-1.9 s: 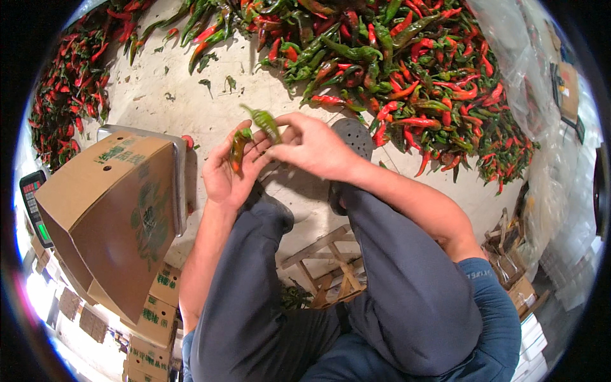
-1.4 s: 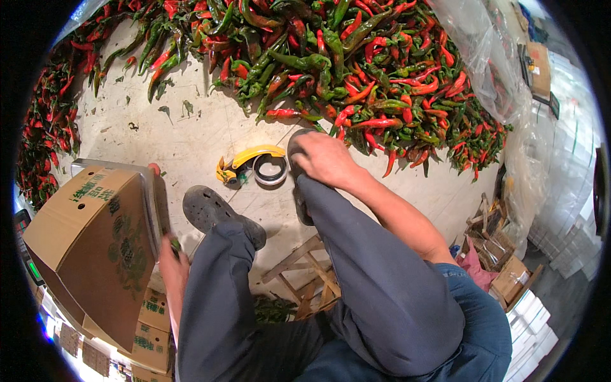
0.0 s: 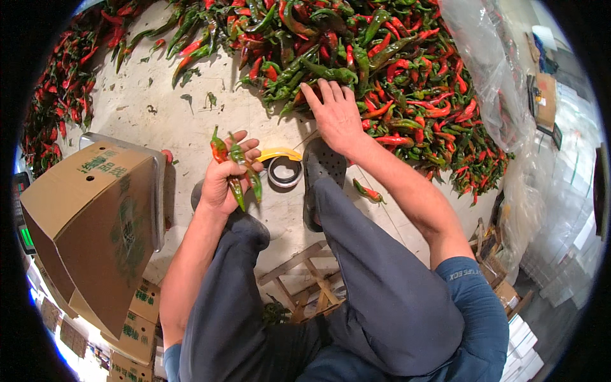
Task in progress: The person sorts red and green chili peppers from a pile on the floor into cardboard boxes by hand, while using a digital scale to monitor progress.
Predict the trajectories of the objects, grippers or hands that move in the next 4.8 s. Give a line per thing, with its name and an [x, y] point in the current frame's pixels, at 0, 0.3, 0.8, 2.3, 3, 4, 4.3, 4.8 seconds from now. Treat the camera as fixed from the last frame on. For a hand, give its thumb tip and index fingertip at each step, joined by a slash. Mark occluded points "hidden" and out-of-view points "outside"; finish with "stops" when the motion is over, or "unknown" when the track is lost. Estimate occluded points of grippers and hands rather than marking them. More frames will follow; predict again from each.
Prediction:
bunch of green and red chili peppers: [236, 168] [236, 178] [242, 185] [242, 157] [225, 167] [227, 174] [229, 176] [234, 181]
green-brown chili pepper: hidden hidden hidden [316, 127] [284, 135] [269, 144] [257, 167] [259, 175]
left hand: [241, 167]/[243, 135] [246, 177]/[248, 148] [253, 180]/[255, 159] [261, 139]/[254, 114] [220, 167]/[234, 135] [219, 175]/[239, 143] [213, 179]/[236, 143] [218, 184]/[240, 155]
right hand: [321, 110]/[309, 84] [319, 113]/[308, 97] [318, 129]/[304, 117] [284, 151]/[266, 126] [314, 106]/[267, 126] [268, 178]/[286, 175] [264, 210]/[275, 194] [348, 98]/[350, 89]

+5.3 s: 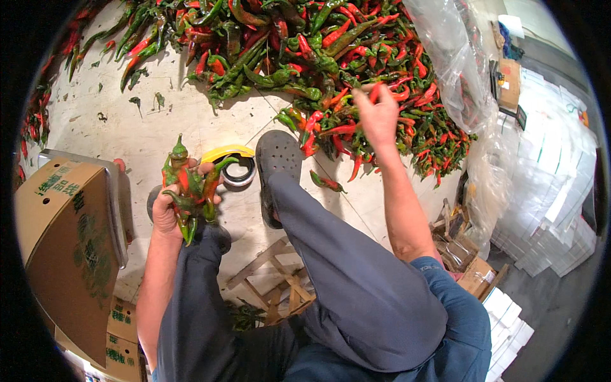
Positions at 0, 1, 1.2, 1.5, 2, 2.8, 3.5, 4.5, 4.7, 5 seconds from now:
bunch of red chili peppers: hidden hidden hidden hidden [318, 140] [326, 139] [315, 137] [327, 127] [332, 128] [304, 123]
left hand: [172, 190]/[194, 158] [183, 190]/[204, 161] [181, 191]/[201, 163] [186, 190]/[206, 164] [185, 189]/[205, 164] [188, 188]/[205, 168] [188, 187]/[203, 168] [183, 189]/[200, 168] [184, 187]/[203, 164] [171, 185]/[194, 155]
right hand: [359, 91]/[363, 91] [310, 128]/[317, 121] [311, 145]/[315, 137] [309, 179]/[314, 157] [311, 150]/[322, 131] [322, 151]/[333, 134] [317, 133]/[321, 127] [322, 121]/[318, 112] [348, 116]/[326, 100] [326, 99]/[288, 91]

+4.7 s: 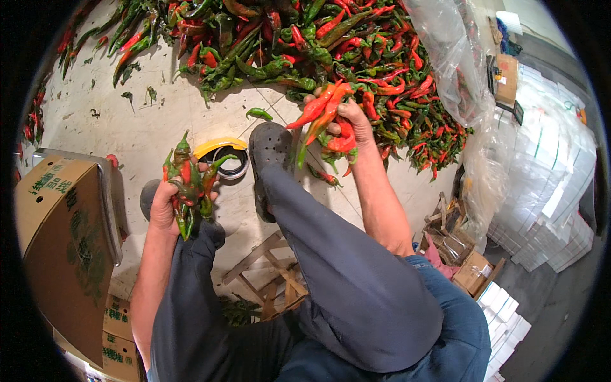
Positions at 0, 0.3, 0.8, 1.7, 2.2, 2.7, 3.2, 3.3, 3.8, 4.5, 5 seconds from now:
bunch of red chili peppers: [325, 119] [296, 113] hidden hidden hidden hidden hidden hidden hidden hidden hidden
small red-green chili pepper: [326, 178] [326, 178] [326, 178] [326, 178] [313, 174] [329, 164] [333, 178] [333, 177] [324, 151] [297, 122] [332, 126]
wrinkled green chili pepper: hidden hidden hidden hidden [305, 130] [305, 130] [305, 130] [305, 130] [305, 130] [272, 121] [301, 141]
left hand: [175, 181]/[194, 158] [162, 180]/[185, 149] unknown
right hand: [341, 106]/[318, 91] [318, 89]/[280, 81] unknown

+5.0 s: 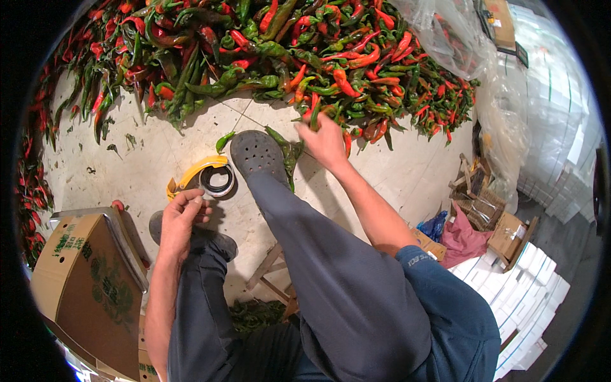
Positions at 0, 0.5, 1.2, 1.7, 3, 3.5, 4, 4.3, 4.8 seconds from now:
handful of mixed chili peppers: hidden [307, 79] [288, 83] [279, 85] [288, 108] [251, 145] [214, 171] [199, 175] [194, 177]
long green chili pepper with orange patch: hidden hidden [245, 116] [245, 116] [246, 145] [202, 176] [191, 200] [183, 206] [174, 200]
left hand: [198, 198]/[203, 193] [201, 196]/[207, 190] [196, 197]/[202, 193] [195, 196]/[201, 192] [198, 193]/[203, 189] [189, 187]/[189, 168] [175, 169]/[181, 175] [156, 167]/[181, 175] [136, 174]/[162, 170]
right hand: [297, 126]/[307, 124] [287, 81]/[308, 83] [288, 98]/[295, 92] [271, 104]/[274, 100] [279, 110]/[280, 106] [240, 137]/[234, 134] [209, 175]/[202, 170] [190, 177]/[186, 174] [176, 178]/[180, 177]

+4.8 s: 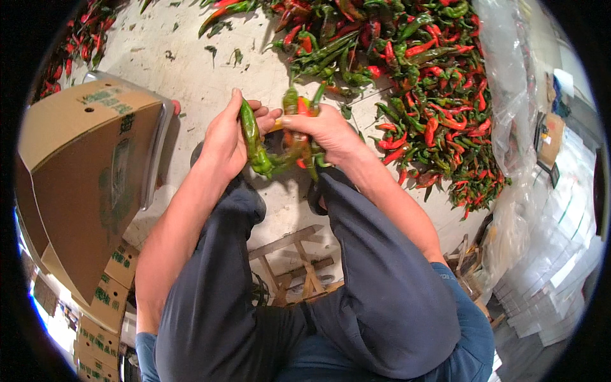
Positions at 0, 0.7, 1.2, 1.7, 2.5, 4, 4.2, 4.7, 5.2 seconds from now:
handful of mixed chili peppers: [300, 129] [236, 126] [196, 131] [26, 200] hidden hidden hidden hidden hidden
long green chili pepper with orange patch: [252, 137] [215, 122] hidden hidden hidden hidden hidden hidden hidden
cluster of green chili peppers: hidden hidden hidden [331, 52] [331, 52] [326, 103] [344, 105] stops
small bunch of green and red chili peppers: hidden hidden hidden hidden hidden hidden hidden [395, 112] [243, 132]
left hand: [234, 88]/[258, 103] [236, 130]/[246, 98] [201, 152]/[206, 102] unknown
right hand: [284, 118]/[282, 120] [261, 106]/[241, 104] [269, 130]/[270, 123] [332, 96]/[337, 88] [342, 75]/[334, 48] [348, 103]/[349, 102] [369, 119]/[369, 114] [418, 127]/[411, 108] [248, 90]/[255, 80]

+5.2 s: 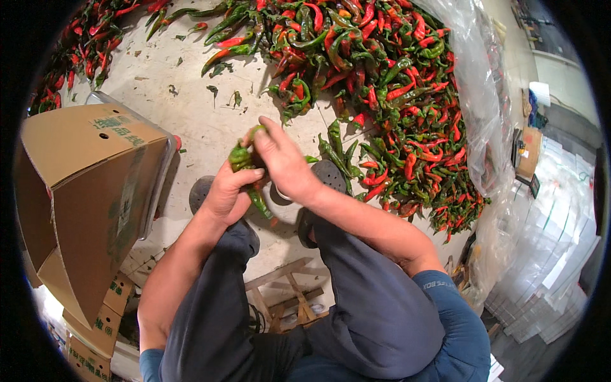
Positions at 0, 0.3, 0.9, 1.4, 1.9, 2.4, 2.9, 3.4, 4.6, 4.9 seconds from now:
small bunch of green and red chili peppers: [248, 172] [230, 175] [230, 183] [235, 181] [217, 167] [223, 161] [227, 160] [222, 157] [238, 185] [237, 186]
red and green chili pepper with red tip: hidden hidden hidden [292, 104] [259, 128] [230, 160] [229, 162] [227, 152] [236, 185] [234, 186]
dark brown chili peppers: hidden hidden [327, 106] [310, 123] [289, 144] [276, 159] [273, 145] hidden [250, 181] [250, 182]
dark olive chili pepper: hidden hidden hidden hidden hidden hidden hidden [323, 85] [321, 73] [332, 74]
left hand: [258, 164]/[260, 140] [240, 173]/[242, 158] [239, 179]/[243, 166] [244, 176]/[247, 165] [224, 161]/[229, 148] [236, 160]/[233, 140] [233, 154]/[238, 138] [237, 162]/[236, 146] [245, 183]/[250, 173] [243, 183]/[248, 173]
right hand: [256, 136]/[259, 124] [283, 110]/[295, 90] [322, 114]/[324, 111] [287, 127]/[300, 119] [290, 148]/[271, 133] [277, 144]/[264, 151] [289, 116]/[256, 129] [227, 189]/[242, 143] [318, 100]/[332, 83] [329, 94]/[343, 82]

